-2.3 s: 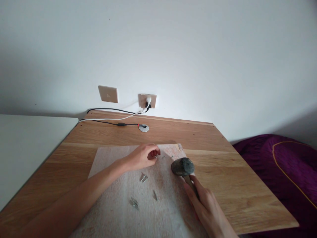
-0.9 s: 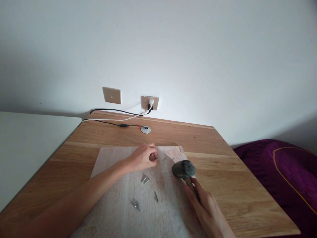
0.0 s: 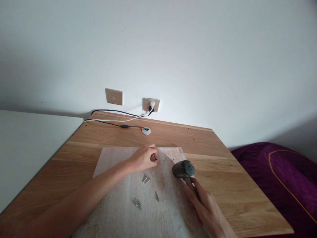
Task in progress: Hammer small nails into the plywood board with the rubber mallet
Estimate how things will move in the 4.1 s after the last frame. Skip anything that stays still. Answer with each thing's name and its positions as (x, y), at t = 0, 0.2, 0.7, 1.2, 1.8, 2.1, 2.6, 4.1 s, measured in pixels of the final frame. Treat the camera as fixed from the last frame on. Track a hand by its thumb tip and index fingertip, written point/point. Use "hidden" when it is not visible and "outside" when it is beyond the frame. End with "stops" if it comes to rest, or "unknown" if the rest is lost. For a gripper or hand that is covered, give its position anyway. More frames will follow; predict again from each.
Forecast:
rubber mallet: (185, 173) (183, 172) (168, 161) (168, 160) (168, 160) (170, 160) (167, 160) (174, 165)
left hand: (155, 161)/(154, 161) (154, 161)/(154, 162) (155, 162)/(155, 162) (154, 163)/(156, 161) (157, 162)/(157, 160) (156, 161)/(157, 161) (157, 165)/(159, 158) (146, 168)/(149, 163)
right hand: (185, 183)/(182, 179) (185, 182)/(180, 179) (169, 174)/(168, 179) (168, 172)/(166, 172) (168, 172)/(167, 175) (170, 171)/(170, 176) (168, 172)/(167, 176) (173, 178)/(171, 175)

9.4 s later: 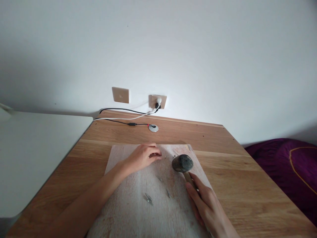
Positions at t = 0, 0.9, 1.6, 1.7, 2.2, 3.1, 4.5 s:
rubber mallet: (184, 169) (185, 168) (185, 168) (185, 168) (185, 168) (183, 169) (171, 154)
right hand: (186, 182)/(181, 175) (187, 182)/(181, 174) (186, 184)/(182, 176) (186, 183)/(181, 175) (185, 182)/(181, 176) (184, 183)/(180, 177) (169, 167)/(168, 169)

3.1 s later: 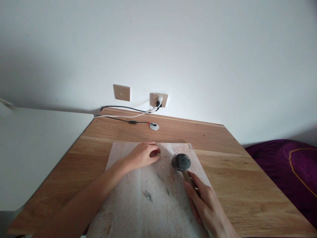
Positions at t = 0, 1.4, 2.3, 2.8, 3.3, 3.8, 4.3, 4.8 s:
rubber mallet: (183, 167) (171, 152) (180, 167) stops
small metal nail: (160, 177) (160, 177) (160, 177) (158, 170) (150, 151) stops
left hand: (159, 157)/(159, 156) (156, 156)/(159, 156) (154, 172)/(157, 169) (155, 168)/(156, 169) (150, 150)/(152, 148) (150, 150)/(151, 152) stops
right hand: (184, 181)/(180, 175) (169, 165)/(168, 167) (180, 180)/(177, 175) stops

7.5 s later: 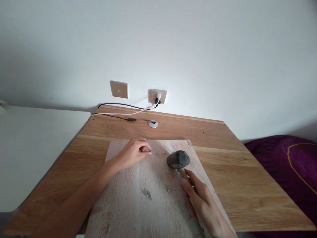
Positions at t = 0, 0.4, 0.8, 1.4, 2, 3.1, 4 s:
rubber mallet: (180, 165) (180, 165) (180, 165) (181, 165) (180, 165) (168, 155) (165, 157)
right hand: (181, 177)/(178, 172) (182, 177)/(177, 172) (182, 177)/(178, 171) (181, 177)/(177, 173) (181, 177)/(178, 172) (166, 169)/(164, 168) (164, 170)/(163, 168)

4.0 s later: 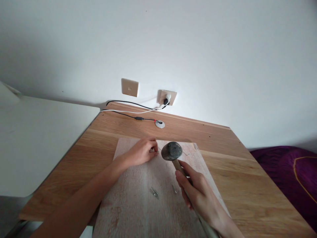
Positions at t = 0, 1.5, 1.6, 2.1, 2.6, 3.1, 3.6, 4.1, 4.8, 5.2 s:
rubber mallet: (174, 157) (181, 165) stops
bunch of small metal nails: (154, 192) (154, 192) (154, 192) (154, 192) (155, 192) (158, 191) (153, 143) (150, 142) (151, 148) (151, 149)
left hand: (155, 153)/(155, 154) (161, 157)/(160, 146) (161, 155)/(160, 147) (154, 196)/(159, 190) (150, 195)/(153, 196) (152, 194)/(155, 194) (155, 144)/(153, 146) (151, 143)/(153, 142) (151, 149)/(151, 150) (151, 149)/(151, 151)
right hand: (174, 170)/(171, 168) (182, 180)/(178, 174) (182, 180)/(178, 173) (183, 181)/(180, 172) (183, 179)/(178, 172) stops

